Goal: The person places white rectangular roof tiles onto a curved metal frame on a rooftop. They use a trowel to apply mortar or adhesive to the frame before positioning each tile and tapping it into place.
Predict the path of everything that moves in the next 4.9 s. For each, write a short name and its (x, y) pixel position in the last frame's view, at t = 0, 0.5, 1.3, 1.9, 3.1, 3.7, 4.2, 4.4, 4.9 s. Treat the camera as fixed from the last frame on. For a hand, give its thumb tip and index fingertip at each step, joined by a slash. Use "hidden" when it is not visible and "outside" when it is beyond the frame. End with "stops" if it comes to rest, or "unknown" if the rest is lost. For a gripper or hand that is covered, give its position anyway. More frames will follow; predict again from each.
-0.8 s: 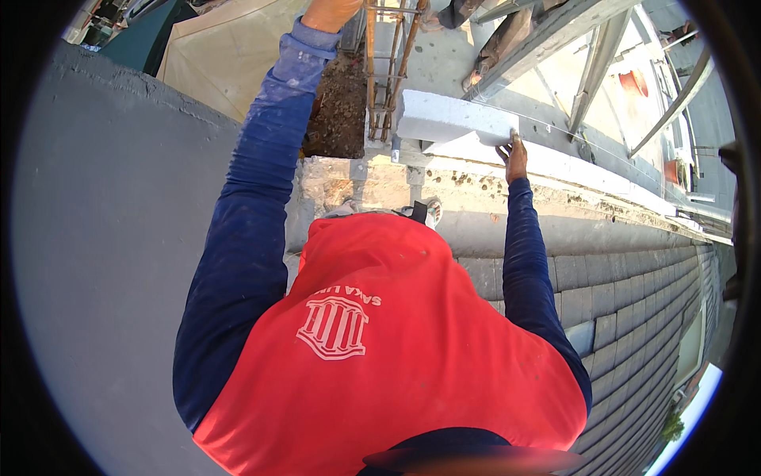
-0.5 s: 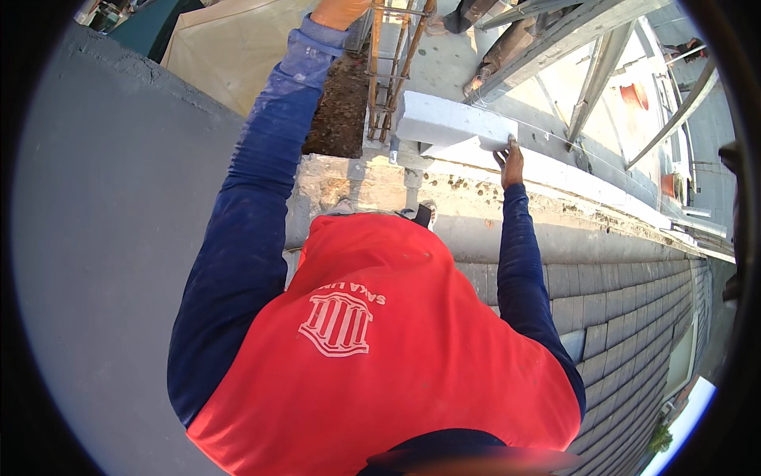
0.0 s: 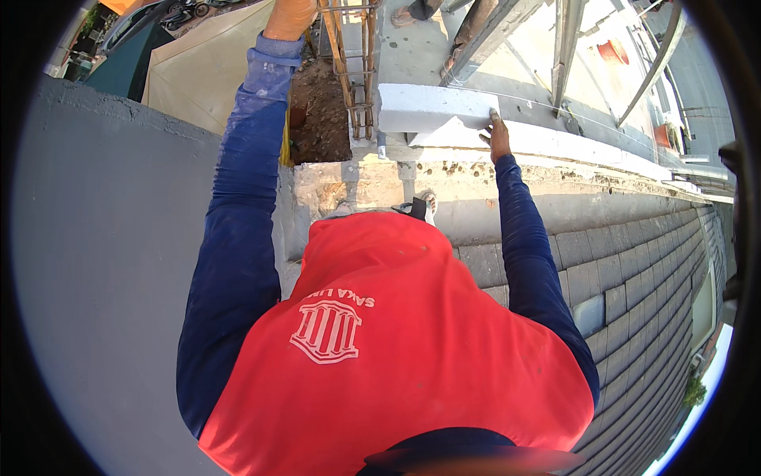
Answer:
left hand: outside (377, 53)/(338, 15) (379, 135)/(355, 124) (376, 123)/(382, 127) (389, 183)/(387, 187) (459, 161)/(456, 157) (457, 168)/(447, 172) (454, 169)/(447, 174) (395, 142)/(380, 150)
right hand: (494, 111)/(490, 111) (491, 113)/(486, 116) (493, 111)/(489, 116) (497, 111)/(490, 117) (438, 272)/(435, 275) (465, 262)/(462, 264) (508, 250)/(504, 249) (509, 245)/(508, 243) (557, 204)/(551, 203)

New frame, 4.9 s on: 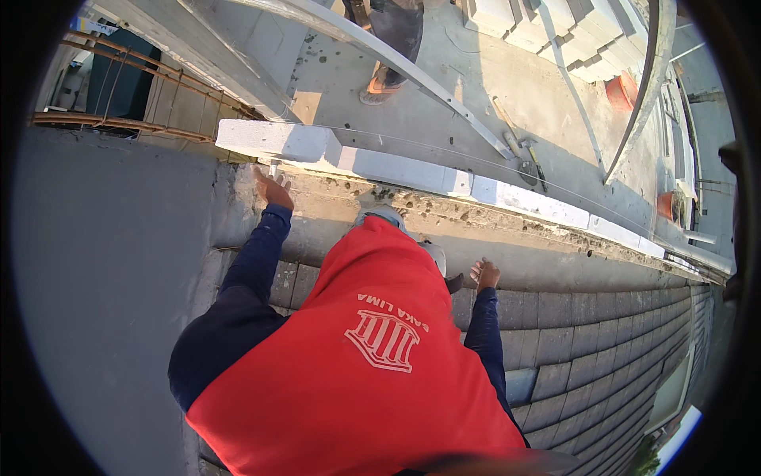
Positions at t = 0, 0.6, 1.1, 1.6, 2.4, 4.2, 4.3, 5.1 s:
white rectangular block: (278, 143) (279, 139) (274, 145) (279, 147) (284, 141) (283, 138) (283, 137) (302, 195)
metal trowel: (522, 163) (522, 163) (522, 163) (507, 149) (518, 213) (400, 225) (403, 229) (426, 300)
left hand: (256, 168)/(261, 171) (267, 130)/(269, 137) (244, 138)/(248, 143) (245, 141)/(246, 145) (273, 139)/(276, 142) (268, 113)/(254, 125) (270, 111)/(253, 126) (270, 198)/(276, 194)
right hand: (485, 261)/(481, 257) (491, 284)/(488, 283) (514, 170)/(517, 168) (507, 141)/(506, 148) (500, 218)/(517, 208) (396, 259)/(407, 246) (400, 263)/(413, 251) (417, 315)/(431, 304)

